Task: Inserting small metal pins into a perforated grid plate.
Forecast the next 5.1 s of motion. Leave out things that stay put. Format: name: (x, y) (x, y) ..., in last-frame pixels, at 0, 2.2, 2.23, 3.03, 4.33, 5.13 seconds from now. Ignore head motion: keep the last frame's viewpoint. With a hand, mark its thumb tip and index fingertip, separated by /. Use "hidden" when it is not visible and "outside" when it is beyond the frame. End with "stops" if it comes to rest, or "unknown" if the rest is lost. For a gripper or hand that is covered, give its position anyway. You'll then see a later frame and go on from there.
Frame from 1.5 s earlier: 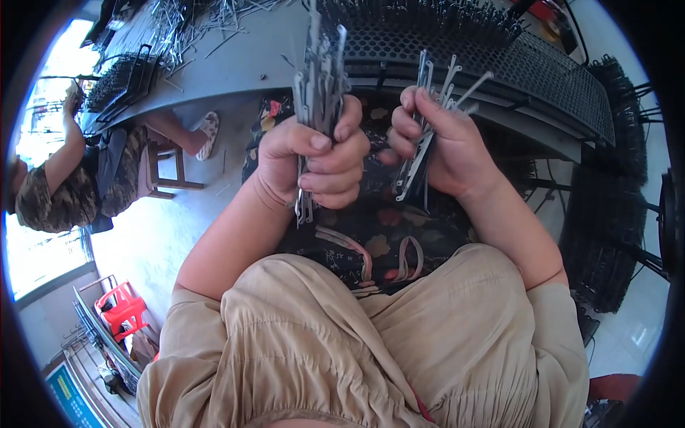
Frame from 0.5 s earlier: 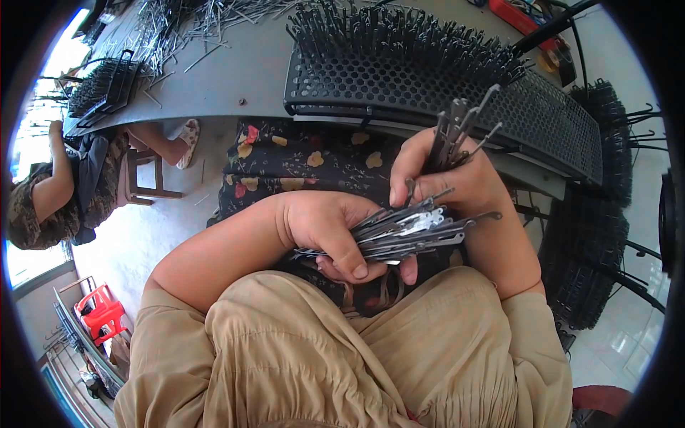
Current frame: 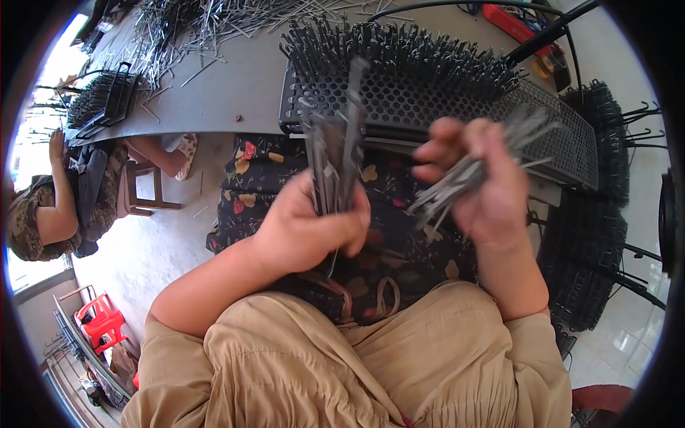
large bundle of metal pins: (334, 171) (339, 185) (334, 194) (301, 171) (250, 151) (236, 144)
left hand: (367, 240)/(373, 227) (357, 226)/(361, 187) (354, 231)/(360, 193) (341, 199)/(336, 196) (278, 178)/(285, 163) (264, 162)/(265, 155)
right hand: (495, 121)/(474, 146) (310, 182)/(297, 143) (308, 194)/(292, 161) (422, 121)/(435, 191) (260, 143)/(251, 103) (285, 107)/(283, 99)

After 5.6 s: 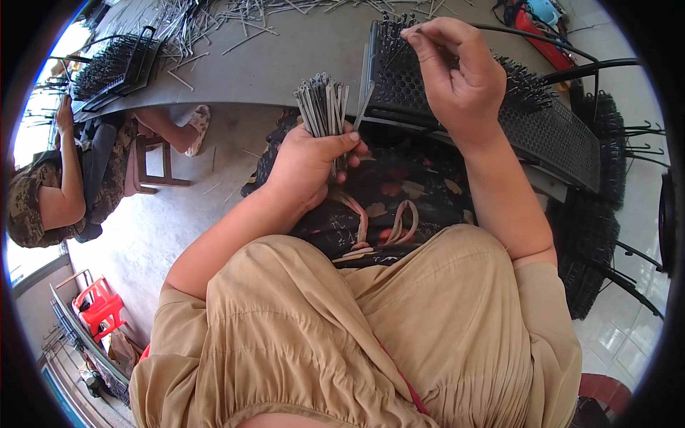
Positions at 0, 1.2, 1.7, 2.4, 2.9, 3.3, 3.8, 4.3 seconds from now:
large bundle of metal pins: (324, 116) (328, 115) (336, 117) (347, 114) (349, 114) (343, 113) (365, 121) (373, 124)
thin metal pin: hidden (392, 101) (406, 51) (454, 45) (437, 45) (420, 54) hidden hidden
thin metal pin: hidden hidden (378, 108) (393, 95) (392, 97) (391, 98) (415, 123) (449, 42)
left hand: (354, 134)/(353, 132) (363, 130)/(364, 130) (366, 134)/(368, 136) (375, 137)/(374, 132) (378, 133)/(378, 132) (370, 134)/(372, 134) (391, 150)/(393, 146) (397, 150)/(398, 139)
right hand: (417, 36)/(430, 25) (409, 77)/(414, 64) (409, 54)/(406, 42) (444, 52)/(460, 36) (436, 47)/(453, 33) (426, 47)/(429, 47) (447, 73)/(433, 53) (451, 38)/(468, 35)

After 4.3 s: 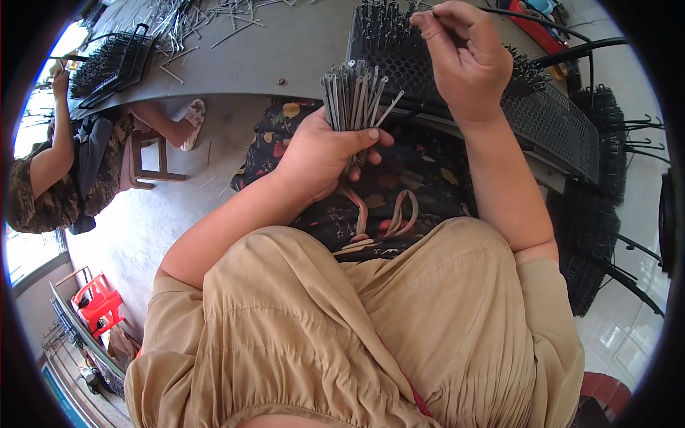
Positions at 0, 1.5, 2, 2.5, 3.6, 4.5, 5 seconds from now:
large bundle of metal pins: (351, 106) (347, 107) (348, 108) (354, 109) (364, 111) (364, 115) (374, 119)
few thin metal pins: hidden hidden hidden hidden (397, 107) (397, 110) (440, 110)
left hand: (376, 132)/(378, 121) (377, 124)/(375, 123) (379, 131)/(379, 125) (381, 128)/(382, 126) (391, 130)/(393, 131) (394, 133)/(395, 133) (408, 142)/(405, 139)
right hand: (424, 12)/(440, 6) (423, 39)/(428, 26) (435, 47)/(443, 33) (427, 36)/(430, 23) (450, 37)/(463, 9) (446, 44)/(451, 29) (473, 79)/(473, 65)

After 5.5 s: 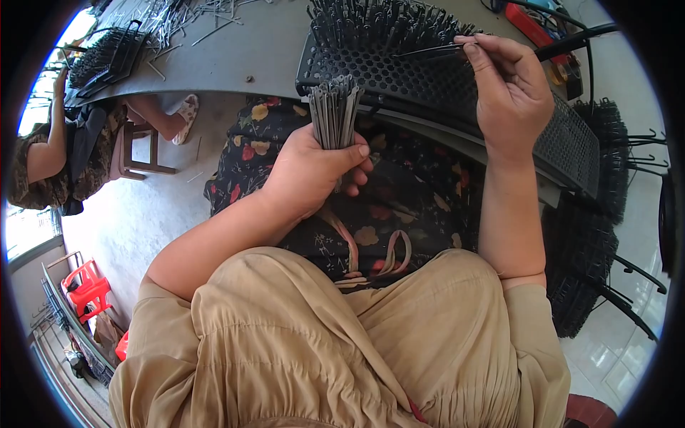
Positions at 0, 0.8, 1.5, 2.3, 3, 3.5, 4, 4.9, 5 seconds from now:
few thin metal pins: (433, 50) (416, 28) (404, 22) hidden hidden hidden hidden hidden hidden
few thin metal pins: hidden hidden hidden (376, 113) (385, 118) (394, 122) (478, 60) (449, 52) (443, 43)
thin metal pin: hidden hidden hidden hidden hidden (363, 102) (366, 113) (371, 119) (372, 118)
left hand: (365, 148)/(362, 146) (362, 145)/(361, 144) (361, 145)/(363, 142) (369, 151)/(375, 139) (369, 151)/(366, 138) (363, 140)/(366, 138) (364, 148)/(365, 148) (369, 155)/(369, 154) (368, 154)/(368, 153)
right hand: (472, 48)/(477, 38) (431, 8)/(433, 0) (428, 28)/(424, 12) (379, 119)/(380, 92) (391, 111)/(397, 94) (413, 98)/(415, 78) (516, 64)/(523, 54) (468, 45)/(464, 36) (454, 41)/(452, 31)

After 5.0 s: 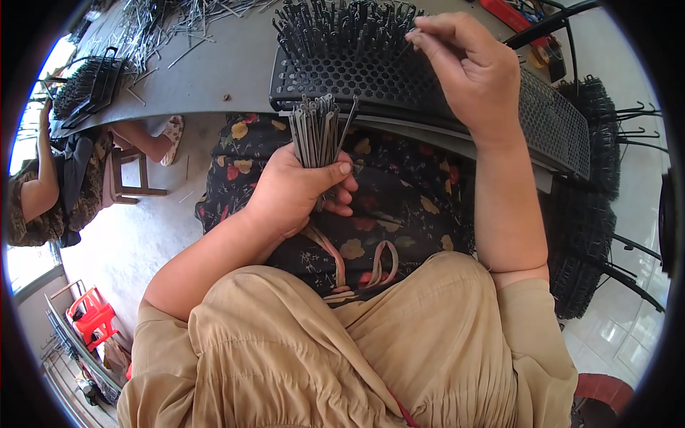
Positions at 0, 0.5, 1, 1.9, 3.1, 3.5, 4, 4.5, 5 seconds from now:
large bundle of metal pins: (316, 137) (317, 137) (321, 141) (366, 124) (352, 137) (352, 137) (343, 135) (367, 148) (370, 146)
thin metal pin: (348, 126) (349, 127) (349, 127) (402, 115) (448, 50) (458, 42) hidden hidden hidden
left hand: (347, 163)/(347, 162) (346, 165)/(345, 163) (349, 169)/(348, 167) (395, 163)/(395, 156) (376, 170)/(375, 166) (376, 168)/(375, 165) (375, 164)/(371, 159) (398, 187)/(384, 150) (399, 184)/(387, 150)
right hand: (423, 38)/(418, 27) (426, 32)/(419, 13) (433, 33)/(426, 16) (425, 102)/(423, 67) (454, 45)/(457, 39) (458, 46)/(468, 28) (481, 51)/(471, 17) (554, 103)/(442, 26) unknown

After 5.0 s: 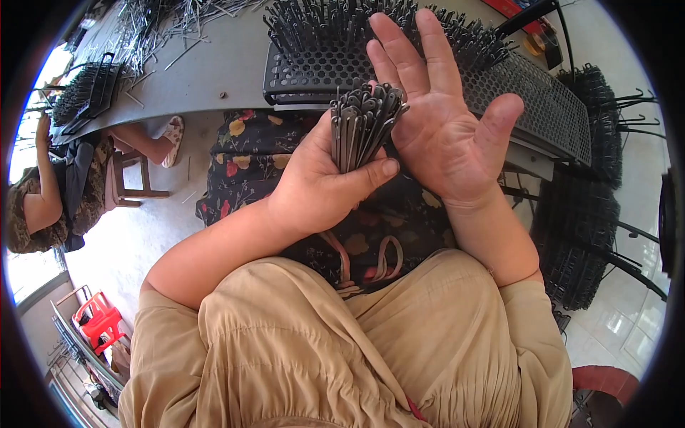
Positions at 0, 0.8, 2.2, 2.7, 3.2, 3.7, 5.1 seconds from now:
large bundle of metal pins: (362, 131) (312, 100) (337, 109) (343, 117) (335, 115) (328, 114) (336, 122)
thin metal pin: hidden hidden hidden (374, 109) (387, 108) (389, 108) (433, 25)
left hand: (393, 167)/(380, 135) (359, 122)/(355, 119) (368, 133)/(372, 126) (370, 140)/(371, 131) (364, 139)/(364, 132) (362, 135)/(357, 131) (358, 146)/(356, 145)

